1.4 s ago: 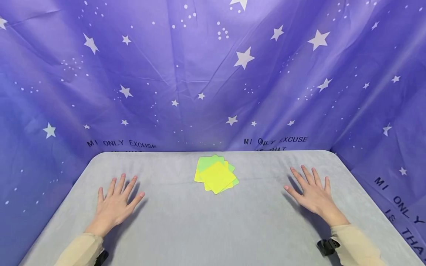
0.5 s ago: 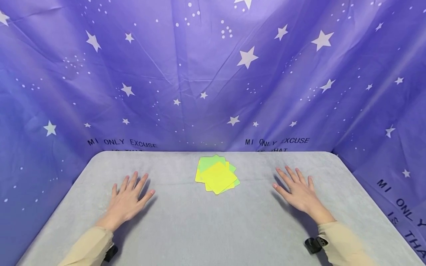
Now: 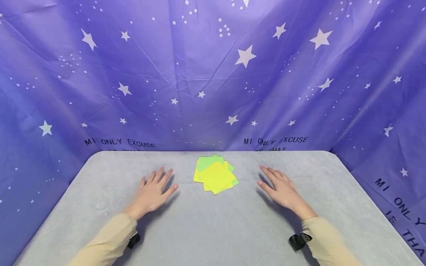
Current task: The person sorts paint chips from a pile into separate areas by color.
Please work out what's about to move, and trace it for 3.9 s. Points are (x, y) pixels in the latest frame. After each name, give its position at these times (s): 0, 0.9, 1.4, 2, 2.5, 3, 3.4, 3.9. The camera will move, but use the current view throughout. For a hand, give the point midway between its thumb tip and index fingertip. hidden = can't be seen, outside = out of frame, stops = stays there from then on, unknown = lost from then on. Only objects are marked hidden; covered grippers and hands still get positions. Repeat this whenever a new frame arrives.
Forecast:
left hand: (176, 178) (208, 172) (212, 171) (213, 178) (212, 179) (208, 176) (211, 176) (215, 179)
right hand: (264, 174) (243, 177) (239, 182) (237, 183) (237, 184) (234, 183) (236, 182) (237, 180)

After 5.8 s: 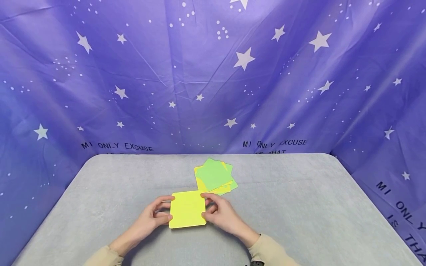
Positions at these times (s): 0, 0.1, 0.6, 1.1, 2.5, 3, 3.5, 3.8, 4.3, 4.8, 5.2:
yellow paint chip: (188, 209) (183, 209) (166, 210) stops
left hand: (176, 207) (171, 208) (154, 208) (153, 209) (157, 207) (177, 195) (198, 188) (205, 186) (207, 184) stops
right hand: (203, 207) (199, 208) (182, 209) (179, 210) (192, 205) (213, 189) (228, 180) (233, 176) stops

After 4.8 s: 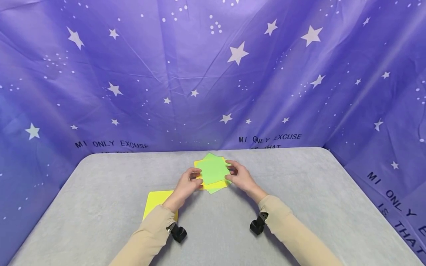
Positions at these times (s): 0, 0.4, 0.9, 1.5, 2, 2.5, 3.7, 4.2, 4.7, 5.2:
green paint chip: (214, 170) (216, 171) (218, 178) (221, 184) (227, 188) (237, 190) (262, 196) (262, 199) stops
left hand: (204, 178) (206, 180) (208, 183) (210, 187) (216, 189) (227, 191) (252, 199) (251, 201) (251, 201) (242, 197)
right hand: (229, 170) (230, 172) (233, 177) (235, 183) (241, 187) (252, 189) (276, 195) (275, 198) (276, 196) (267, 191)

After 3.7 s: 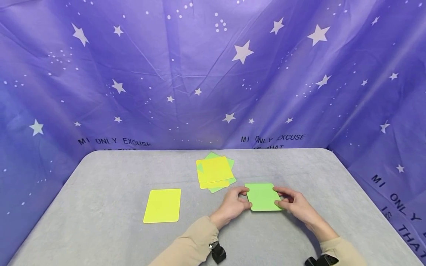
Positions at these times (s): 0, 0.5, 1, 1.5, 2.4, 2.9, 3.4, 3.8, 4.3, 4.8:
yellow paint chip: (217, 168) (217, 168) (217, 168) (217, 168) (217, 168) (216, 169) (217, 171) (219, 174) (219, 178) (216, 184)
left hand: (254, 200) (253, 201) (253, 201) (244, 197) (204, 174) (206, 172) (207, 172) (208, 175) (209, 180) (206, 185)
right hand: (278, 196) (278, 199) (278, 196) (269, 191) (243, 176) (235, 170) (235, 171) (235, 174) (233, 179) (228, 183)

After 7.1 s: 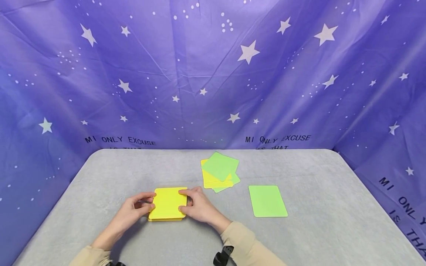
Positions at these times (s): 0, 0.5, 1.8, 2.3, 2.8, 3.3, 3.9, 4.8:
green paint chip: (220, 166) (220, 166) (220, 166) (220, 166) (220, 165) (222, 164) (223, 168) (225, 175)
left hand: (157, 202) (154, 202) (191, 190) (205, 186) (215, 179) (217, 176) (213, 172) (215, 179)
right hand: (182, 203) (184, 203) (223, 179) (235, 167) (232, 159) (232, 158) (234, 161) (238, 175)

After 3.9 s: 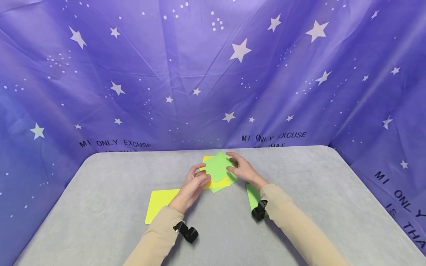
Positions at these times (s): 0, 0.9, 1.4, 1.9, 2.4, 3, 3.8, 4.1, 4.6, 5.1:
green paint chip: (219, 168) (221, 175) (230, 182) (240, 187) (255, 196) (266, 200) stops
left hand: (210, 172) (212, 179) (220, 184) (231, 189) (244, 200) (252, 203) (234, 196) (225, 193) (208, 179) (200, 170)
right hand: (230, 161) (234, 174) (244, 181) (256, 187) (270, 195) (281, 200) (278, 196) (267, 193) (250, 183) (238, 174)

